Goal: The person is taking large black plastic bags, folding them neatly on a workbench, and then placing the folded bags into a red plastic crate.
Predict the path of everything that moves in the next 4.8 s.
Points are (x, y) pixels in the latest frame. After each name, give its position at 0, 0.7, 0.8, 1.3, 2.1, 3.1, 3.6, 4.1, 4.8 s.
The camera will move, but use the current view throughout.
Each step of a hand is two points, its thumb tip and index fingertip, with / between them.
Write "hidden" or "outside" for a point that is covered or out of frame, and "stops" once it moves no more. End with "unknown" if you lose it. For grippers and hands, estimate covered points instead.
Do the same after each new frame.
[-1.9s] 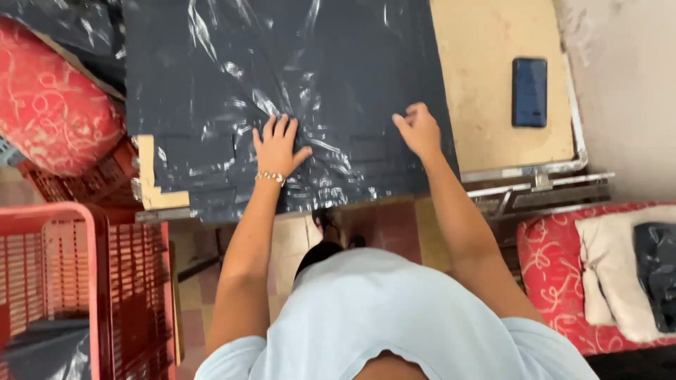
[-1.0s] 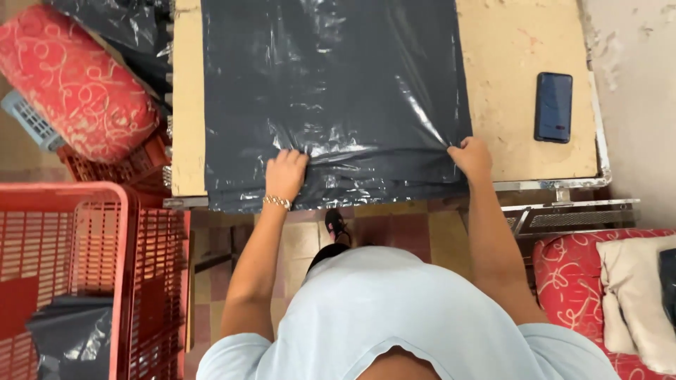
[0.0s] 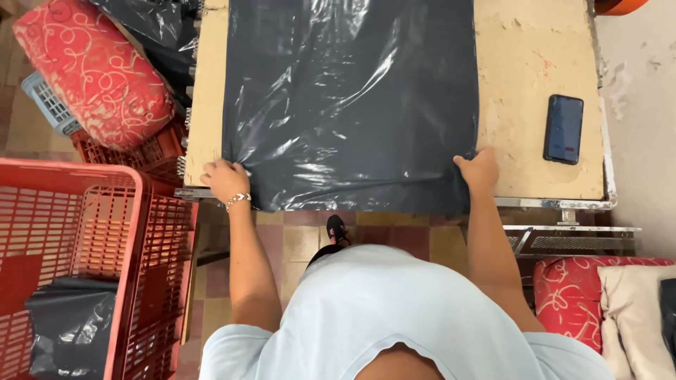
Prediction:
large black plastic bags, stacked: (351, 79) (360, 79) (357, 82) (357, 159) (362, 40) (372, 54) (373, 51) (367, 54) (367, 50)
left hand: (236, 166)/(230, 170) (256, 154)/(250, 163) (253, 147)/(252, 155) (164, 214)/(160, 220) (249, 124)/(224, 141) (281, 148)/(272, 134) (340, 114)/(334, 82) (346, 43)/(340, 14) (356, 29)/(352, 8)
right hand: (455, 158)/(481, 152) (459, 154)/(476, 146) (448, 157)/(460, 147) (551, 248)/(562, 230) (478, 134)/(489, 145) (456, 158)/(468, 140) (384, 113)/(396, 88) (398, 45)/(409, 17) outside

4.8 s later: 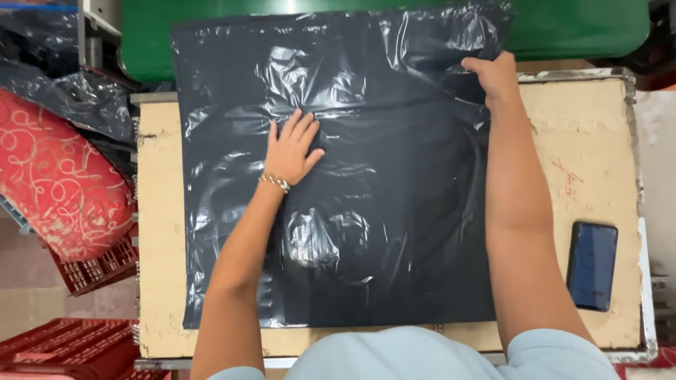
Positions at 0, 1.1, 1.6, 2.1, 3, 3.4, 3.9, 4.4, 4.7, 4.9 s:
large black plastic bags, stacked: (338, 171) (345, 215) (354, 216) (358, 221) (354, 255) (353, 254) (357, 251) (361, 256) (399, 280) (438, 255)
left hand: (322, 149)/(315, 121) (301, 142)/(295, 109) (228, 132)/(224, 126) (163, 171)/(167, 170) (322, 298)/(314, 265) (297, 262)/(276, 235) (250, 265)/(214, 233) (296, 333)/(288, 329) (345, 253)/(354, 274) (351, 248)/(351, 249)
right hand: (464, 62)/(475, 53) (387, 150)/(390, 121) (478, 116)/(488, 115) unknown

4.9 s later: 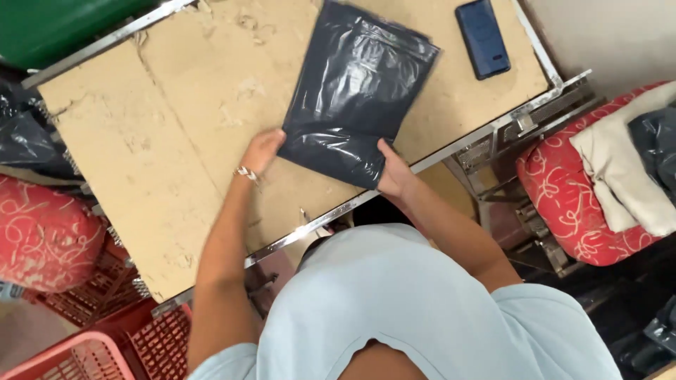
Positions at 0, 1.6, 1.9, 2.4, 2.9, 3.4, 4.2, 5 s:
large black plastic bags, stacked: (357, 95) (326, 155) (190, 291) outside outside outside outside outside
left hand: (282, 125)/(289, 136) (293, 202)/(274, 190) outside unknown
right hand: (375, 139)/(355, 148) (343, 107)/(340, 79) (265, 223)/(232, 198) outside outside outside outside (266, 237)/(255, 236)

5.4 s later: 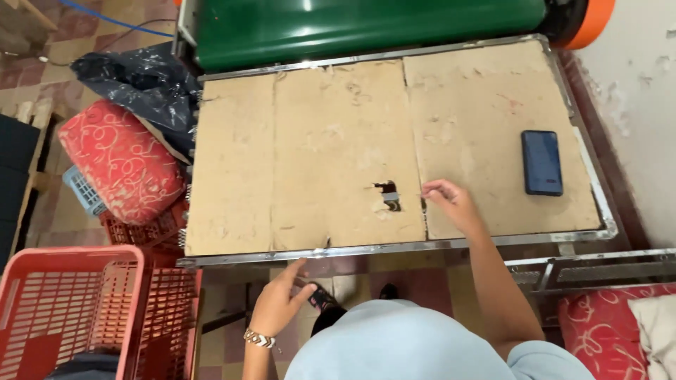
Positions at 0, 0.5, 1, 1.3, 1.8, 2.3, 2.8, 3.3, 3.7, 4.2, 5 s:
left hand: (312, 287)/(304, 259) (323, 257)/(319, 235) (298, 214)/(296, 209) (269, 159)/(267, 156) (269, 162)/(266, 165) stops
right hand: (430, 191)/(423, 189) (447, 164)/(445, 156) (426, 150)/(444, 134) (427, 145)/(446, 132) (424, 145)/(446, 131) stops

